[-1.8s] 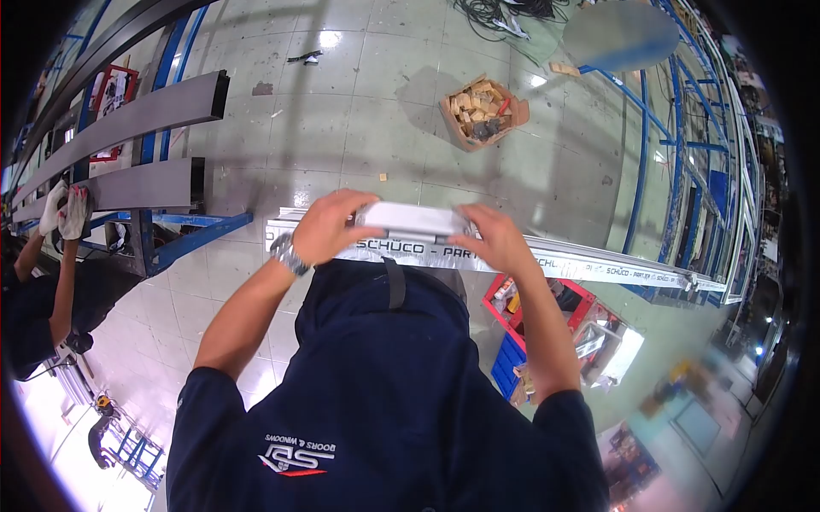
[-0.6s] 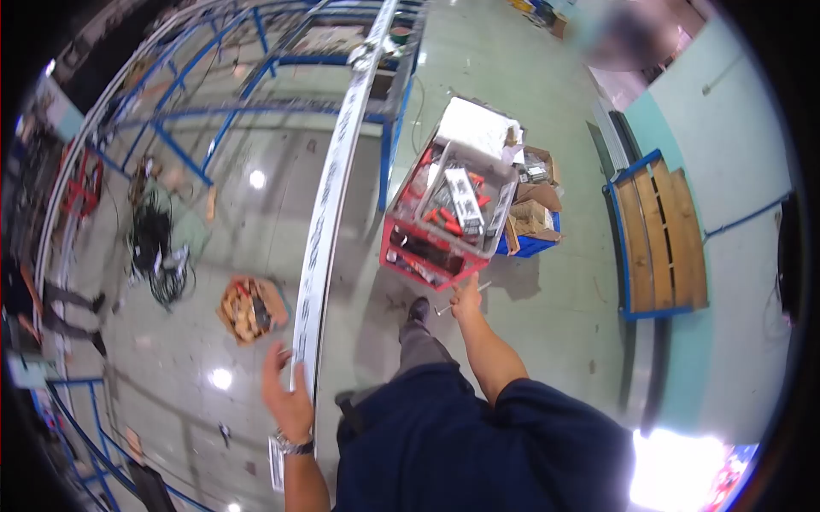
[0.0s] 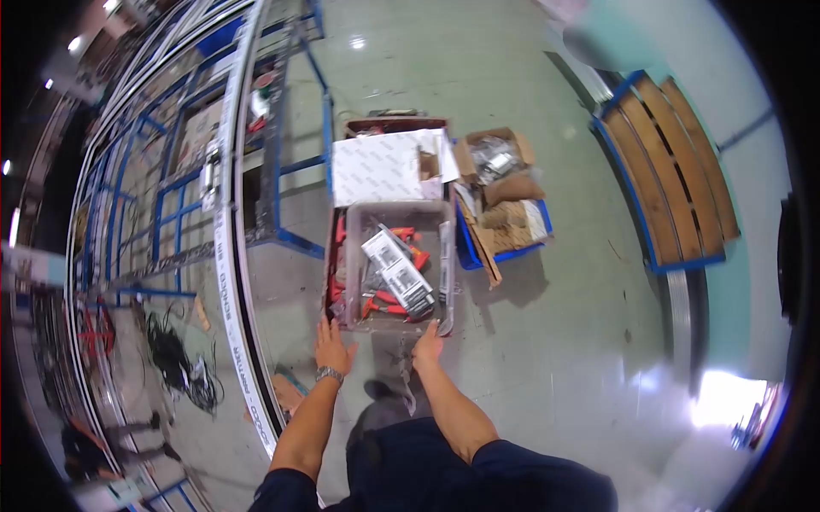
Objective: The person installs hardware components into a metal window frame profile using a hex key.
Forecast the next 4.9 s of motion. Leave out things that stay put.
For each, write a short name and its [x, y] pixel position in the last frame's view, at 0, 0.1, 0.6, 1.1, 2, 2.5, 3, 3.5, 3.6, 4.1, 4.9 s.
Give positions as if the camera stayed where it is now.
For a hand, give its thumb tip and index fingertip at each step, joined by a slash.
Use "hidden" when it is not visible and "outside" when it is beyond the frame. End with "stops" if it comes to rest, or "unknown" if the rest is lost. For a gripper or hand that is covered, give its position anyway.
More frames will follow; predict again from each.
silver metal hinge: [213, 173] [213, 173] [213, 173] [213, 173] [269, 331] [281, 311] [289, 313] [298, 316] [300, 318] [285, 322] [271, 315]
metal hex key: hidden hidden hidden [312, 344] [229, 358] [229, 359] [228, 361] hidden hidden hidden [225, 352]
red tool cart: [391, 230] [393, 226] [397, 217] [292, 268] stops
left hand: [356, 346]/[335, 318] [352, 337]/[331, 308] [278, 448]/[265, 446] [269, 408]/[248, 407] [263, 410]/[259, 404] [272, 407]/[260, 410] [261, 404]/[241, 406] [268, 408]/[250, 410] [270, 408]/[256, 409] [255, 402]/[264, 402] [251, 391]/[248, 389]
right hand: [436, 320]/[423, 334] [437, 307]/[420, 321] [450, 270]/[428, 281] [303, 354]/[298, 340] [234, 365]/[233, 357] [251, 352]/[234, 357] [232, 371]/[238, 352] [246, 362]/[230, 360] [249, 353]/[234, 356] [233, 375]/[223, 368] [237, 359]/[232, 345]

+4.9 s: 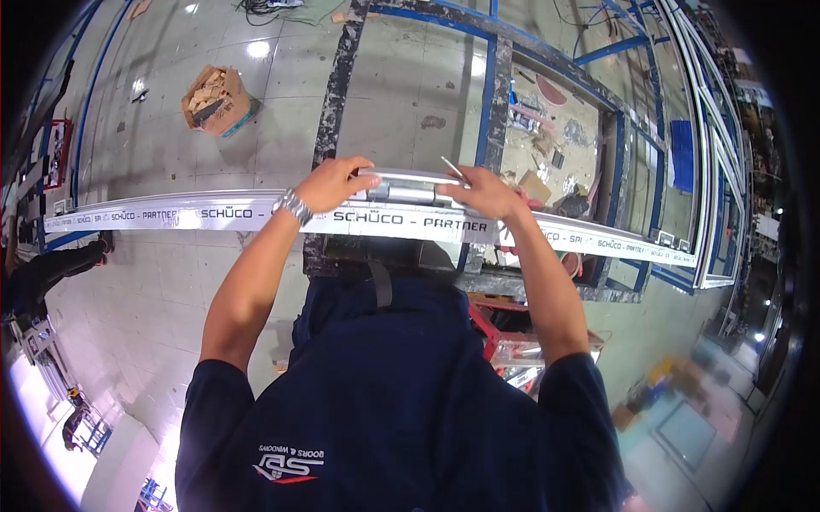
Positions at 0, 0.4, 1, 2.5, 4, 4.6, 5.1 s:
silver metal hinge: [407, 186] [417, 213] [415, 215] [414, 215] [413, 209] [415, 202] [415, 197]
metal hex key: [452, 168] [461, 258] [451, 263] [455, 266] [445, 215] hidden hidden
left hand: [374, 185]/[368, 168] [366, 231]/[367, 220] [366, 243]/[368, 223] [366, 242]/[364, 229] [372, 224]/[370, 192] [373, 218]/[369, 181] [372, 208]/[371, 173]
right hand: [443, 192]/[451, 177] [459, 249]/[462, 227] [457, 252]/[463, 230] [451, 253]/[455, 237] [457, 234]/[462, 202] [456, 224]/[464, 188] [456, 220]/[462, 187]

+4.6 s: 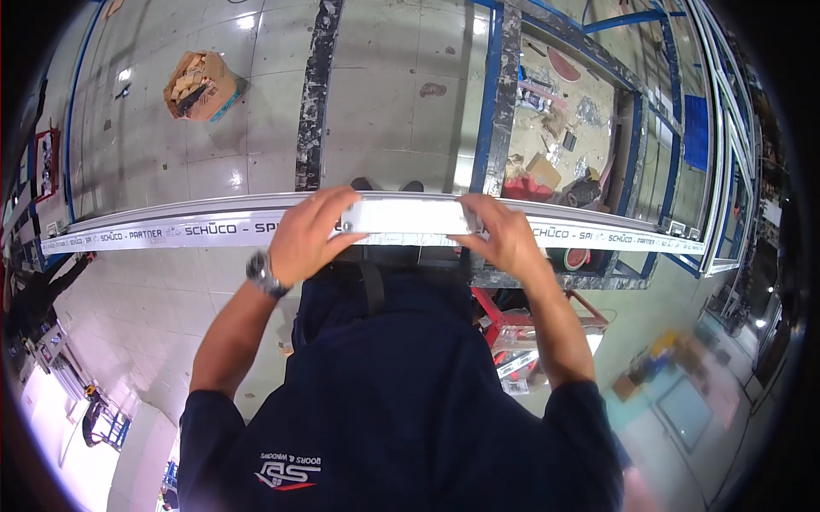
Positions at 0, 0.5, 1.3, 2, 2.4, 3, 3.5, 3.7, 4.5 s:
silver metal hinge: [407, 216] [408, 210] [404, 213] [410, 225] [409, 212] [414, 190] [433, 193] stops
metal hex key: hidden hidden [478, 210] [483, 239] [487, 258] [486, 157] hidden hidden hidden
red tool cart: [536, 335] [536, 335] [536, 335] [536, 335] [536, 335] [536, 335] [546, 344] [556, 356] [574, 346]
left hand: [362, 235]/[353, 195] [360, 223]/[356, 183] [367, 208]/[360, 189] [367, 229]/[360, 198] [365, 235]/[362, 189] [370, 174]/[361, 143] [563, 282]/[579, 251] [597, 269]/[617, 244] [606, 248]/[621, 226]
right hand: [455, 235]/[465, 194] [456, 230]/[463, 190] [453, 219]/[458, 194] [459, 241]/[461, 210] [461, 237]/[463, 196] [476, 179]/[488, 165] [503, 344]/[489, 348] [509, 354]/[489, 361] [535, 372]/[526, 367]

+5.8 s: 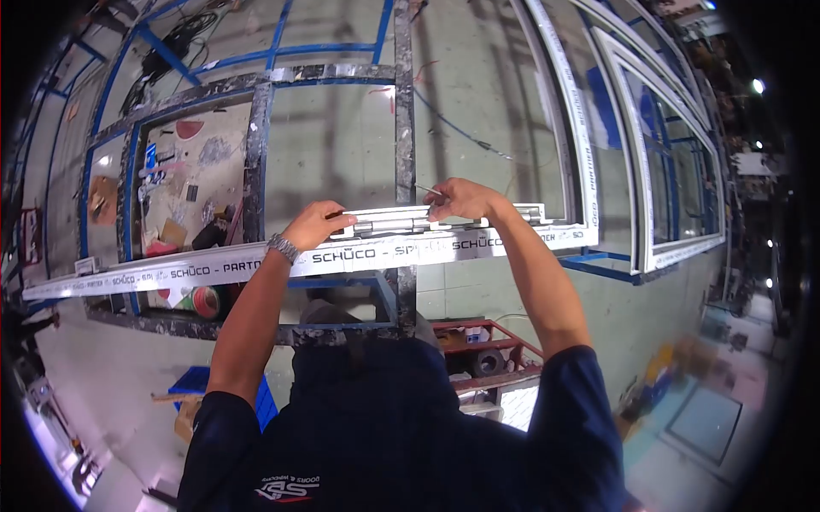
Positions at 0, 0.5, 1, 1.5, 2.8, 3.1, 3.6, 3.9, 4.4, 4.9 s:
silver metal hinge: [388, 220] [394, 238] [397, 243] [396, 241] [392, 241] [395, 244] [394, 242] [397, 245] [398, 235] [398, 213]
metal hex key: [432, 192] [442, 248] [450, 266] [453, 270] [464, 243] [483, 250] [460, 252] [454, 249] stops
left hand: [352, 220]/[345, 222] [358, 270]/[347, 237] [355, 273]/[353, 251] [355, 271]/[356, 254] [365, 277]/[353, 234] [364, 276]/[351, 227] [354, 275]/[348, 244] [351, 258]/[349, 240] [368, 254]/[350, 226] [371, 219]/[357, 210]
right hand: [430, 223]/[432, 209] [448, 255]/[445, 232] [450, 273]/[448, 236] [446, 271]/[445, 245] [458, 240]/[457, 223] [412, 213]/[426, 218] [443, 258]/[453, 225] [439, 265]/[450, 230] [444, 260]/[452, 228] [435, 222]/[433, 200]

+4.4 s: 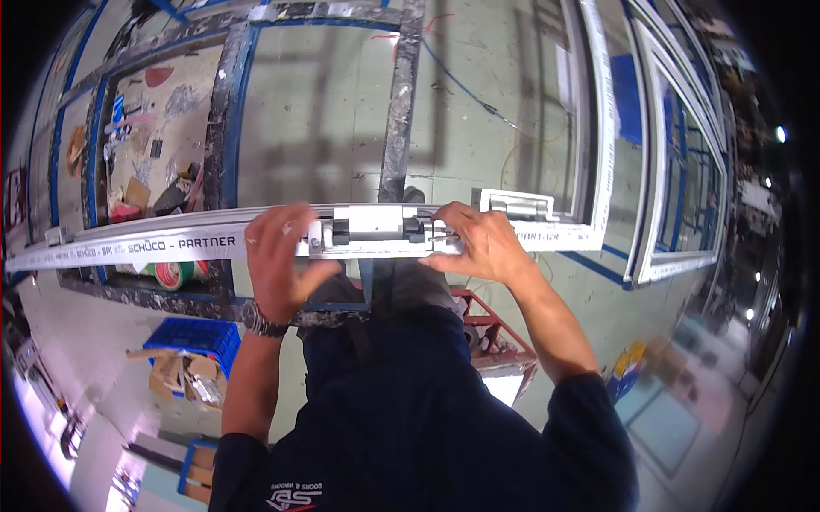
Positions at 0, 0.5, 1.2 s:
silver metal hinge: [377, 229] [380, 193] [386, 238]
left hand: [337, 251]/[315, 216] [348, 196]/[333, 181] [356, 255]/[337, 222]
right hand: [430, 260]/[446, 220] [426, 210]/[427, 179] [440, 259]/[435, 223]

